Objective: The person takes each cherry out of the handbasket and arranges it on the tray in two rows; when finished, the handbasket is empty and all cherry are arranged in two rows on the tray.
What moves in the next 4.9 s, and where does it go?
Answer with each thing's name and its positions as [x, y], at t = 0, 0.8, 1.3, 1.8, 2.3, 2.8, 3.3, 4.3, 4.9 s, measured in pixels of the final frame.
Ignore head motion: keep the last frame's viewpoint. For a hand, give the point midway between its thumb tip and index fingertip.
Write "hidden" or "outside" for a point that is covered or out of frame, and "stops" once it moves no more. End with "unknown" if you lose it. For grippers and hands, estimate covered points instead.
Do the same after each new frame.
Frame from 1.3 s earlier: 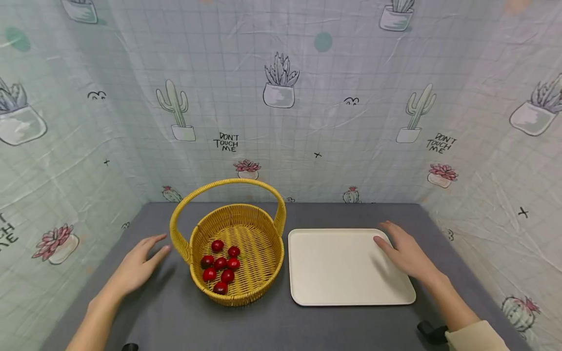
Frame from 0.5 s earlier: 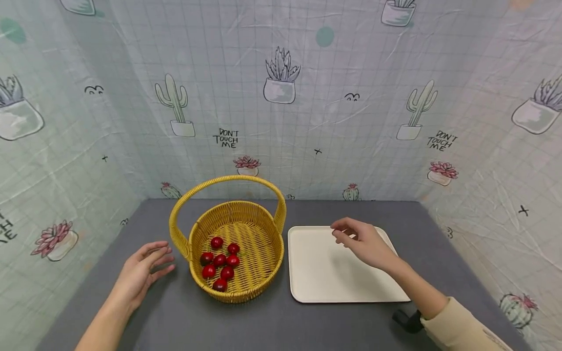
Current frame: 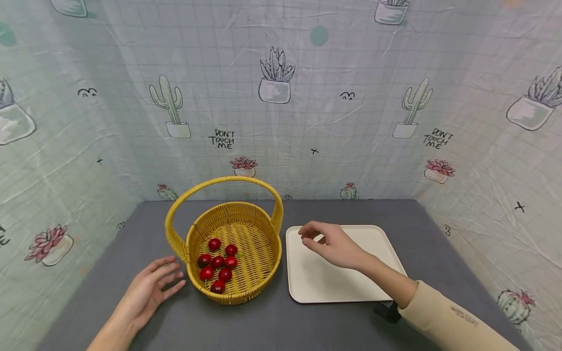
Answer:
red cherry: [231, 250] [231, 250] [231, 250] [231, 250] [230, 248] [230, 246] [230, 240] [245, 253] [279, 243]
left hand: [174, 261] [183, 266] stops
right hand: [298, 240] [254, 244] [236, 246] [230, 246] [223, 249] [224, 248] [224, 244] [239, 256] [273, 247]

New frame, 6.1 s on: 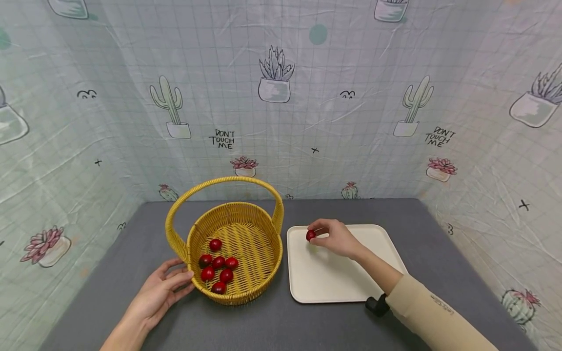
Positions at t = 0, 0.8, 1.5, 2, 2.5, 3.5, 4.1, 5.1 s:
right hand: [307, 238] [305, 242] [304, 241] [305, 236] [281, 245] [238, 262] [229, 263] [222, 261]

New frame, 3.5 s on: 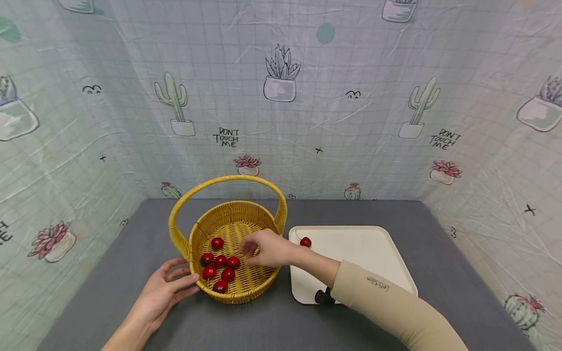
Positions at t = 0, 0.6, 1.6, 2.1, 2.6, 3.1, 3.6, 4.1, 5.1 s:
red cherry: [234, 262] [234, 262] [231, 257] [232, 251] [241, 250] [254, 248] [274, 241] [296, 237] [326, 234]
right hand: [240, 261] [231, 262] [224, 260] [224, 254] [231, 253] [247, 252] [268, 242] [291, 240] [324, 236]

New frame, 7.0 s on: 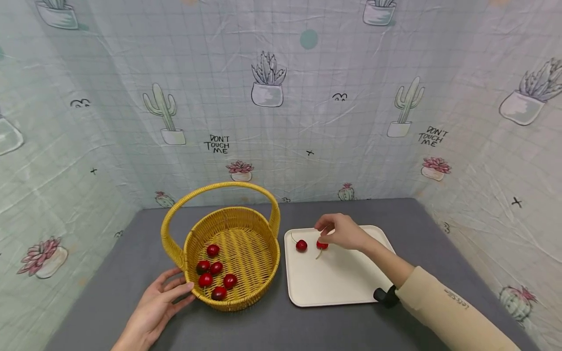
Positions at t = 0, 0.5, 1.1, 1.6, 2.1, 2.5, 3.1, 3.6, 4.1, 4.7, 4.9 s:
red cherry: [230, 281] [230, 281] [230, 281] [230, 281] [230, 282] [230, 281] [230, 279] [233, 267] [244, 263] [272, 255] [279, 249]
right hand: [315, 237] [283, 250] [247, 268] [232, 273] [225, 278] [225, 281] [225, 281] [228, 272] [239, 267] [266, 258] [274, 253]

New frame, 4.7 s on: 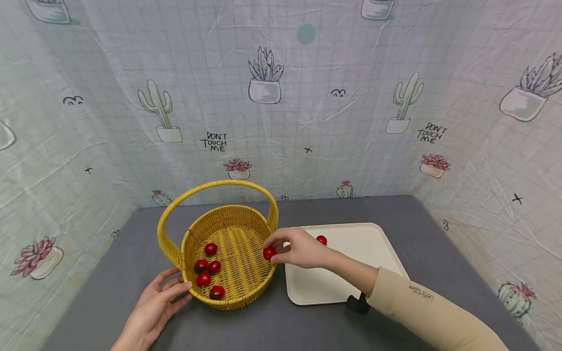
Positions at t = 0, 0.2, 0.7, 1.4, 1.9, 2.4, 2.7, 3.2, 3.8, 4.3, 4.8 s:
red cherry: [270, 253] [277, 247] [301, 233] [329, 235] [339, 238] stops
right hand: [264, 257] [272, 251] [297, 237] [326, 238] [336, 240] [338, 241] [338, 241] [337, 240] [329, 233] [306, 239] [278, 249]

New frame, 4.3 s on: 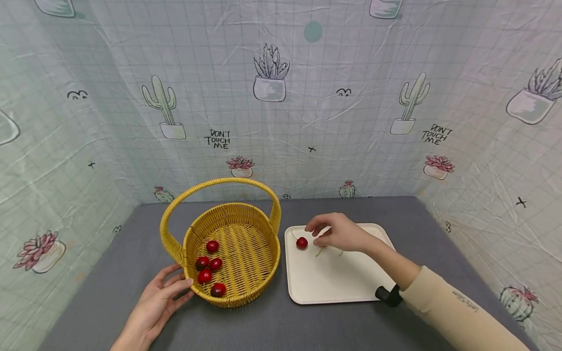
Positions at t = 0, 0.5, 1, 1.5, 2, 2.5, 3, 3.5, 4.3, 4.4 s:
dark red cherry: [218, 290] [218, 290] [218, 290] [218, 290] [218, 290] [218, 290] [220, 292] [220, 283] [225, 260] [228, 256]
right hand: [309, 239] [280, 248] [254, 261] [236, 274] [222, 283] [213, 295] [215, 299] [215, 286] [221, 262] [223, 259]

